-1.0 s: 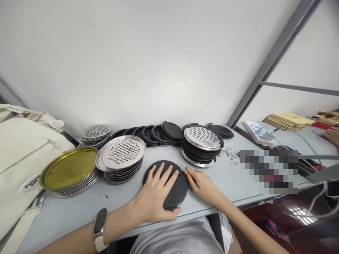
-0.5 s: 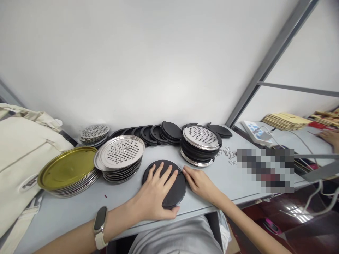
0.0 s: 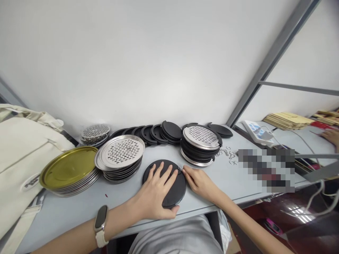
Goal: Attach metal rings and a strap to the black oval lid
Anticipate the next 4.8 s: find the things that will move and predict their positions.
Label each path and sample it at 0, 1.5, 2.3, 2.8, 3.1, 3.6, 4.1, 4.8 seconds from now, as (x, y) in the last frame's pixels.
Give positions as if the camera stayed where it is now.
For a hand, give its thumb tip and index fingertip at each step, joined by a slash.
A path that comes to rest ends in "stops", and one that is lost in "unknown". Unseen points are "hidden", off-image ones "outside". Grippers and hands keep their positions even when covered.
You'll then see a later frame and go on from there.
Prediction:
right hand: (183, 172)/(186, 178) (187, 169)/(182, 162) (184, 170)/(180, 169) stops

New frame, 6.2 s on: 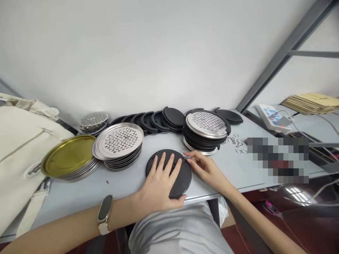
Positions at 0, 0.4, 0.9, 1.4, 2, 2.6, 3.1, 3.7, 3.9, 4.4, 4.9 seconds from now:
black oval lid: (168, 174) (165, 177) (162, 177) (163, 175) (163, 173) (163, 176) stops
small metal clip with ring: (186, 157) (180, 155) (175, 153) stops
left hand: (182, 197)/(181, 161) (188, 201)/(177, 161) (171, 174)/(173, 160) (171, 171)/(172, 158) (174, 164)/(174, 158) (172, 163)/(170, 165) stops
right hand: (188, 160)/(184, 157) (183, 157)/(178, 154) (180, 155)/(173, 151) stops

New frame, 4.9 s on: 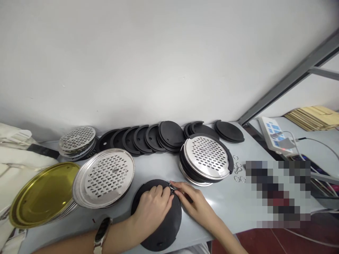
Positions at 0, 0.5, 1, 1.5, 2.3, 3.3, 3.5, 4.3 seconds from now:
small metal clip with ring: (173, 188) (172, 188) (172, 188) (172, 188) (174, 189) (179, 195) (177, 190) (177, 187)
right hand: (177, 193)/(169, 183) (177, 193)/(169, 182) (177, 192)/(168, 182) (177, 193)/(171, 186) (177, 195)/(171, 190) (180, 200)/(171, 191) (179, 196)/(171, 186) (181, 191)/(173, 179)

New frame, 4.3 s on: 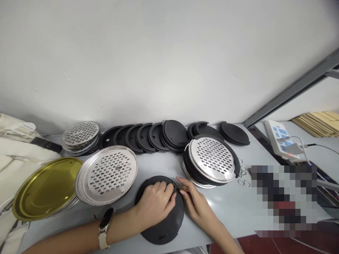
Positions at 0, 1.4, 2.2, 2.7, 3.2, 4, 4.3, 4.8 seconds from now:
left hand: (172, 194)/(169, 196) (166, 188)/(169, 190) (172, 186)/(177, 192) (171, 186)/(177, 193) (174, 189)/(176, 193) (173, 188)/(176, 191) stops
right hand: (183, 192)/(176, 179) (181, 197)/(181, 201) (180, 191)/(182, 195) (176, 194)/(179, 190) (177, 193)/(182, 191) (177, 192)/(183, 196) (179, 196)/(186, 199) (187, 199)/(190, 202)

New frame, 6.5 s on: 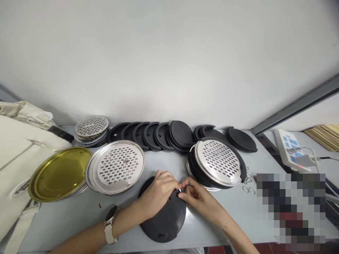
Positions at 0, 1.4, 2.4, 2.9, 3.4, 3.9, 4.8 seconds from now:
right hand: (179, 192)/(182, 189) (180, 192)/(182, 189) (180, 192)/(182, 190) (181, 192)/(183, 190) (184, 192)/(186, 195) (185, 193)/(187, 199) (187, 203)/(181, 196)

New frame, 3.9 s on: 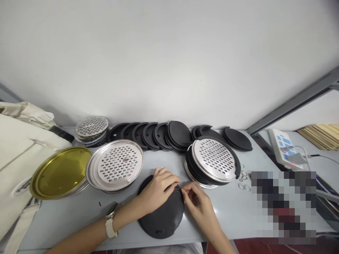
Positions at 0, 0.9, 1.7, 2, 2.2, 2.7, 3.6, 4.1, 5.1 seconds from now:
small metal clip with ring: (179, 186) (179, 188) (180, 191) (179, 191) (180, 191) (180, 192) (179, 192) (181, 199) (181, 198)
left hand: (177, 183)/(180, 186) (176, 183)/(180, 188) (178, 185)/(179, 191) (178, 186)/(180, 191) (178, 186)/(180, 191) (178, 187)/(180, 192) (176, 186)/(179, 194) (175, 187)/(178, 196) (177, 186)/(180, 191)
right hand: (183, 190)/(185, 196) (185, 199)/(179, 193) (184, 198)/(181, 193) (184, 194)/(184, 198) (182, 193)/(183, 193) (181, 192)/(181, 191) (181, 192)/(178, 190) (181, 192)/(180, 196) (182, 193)/(180, 191)

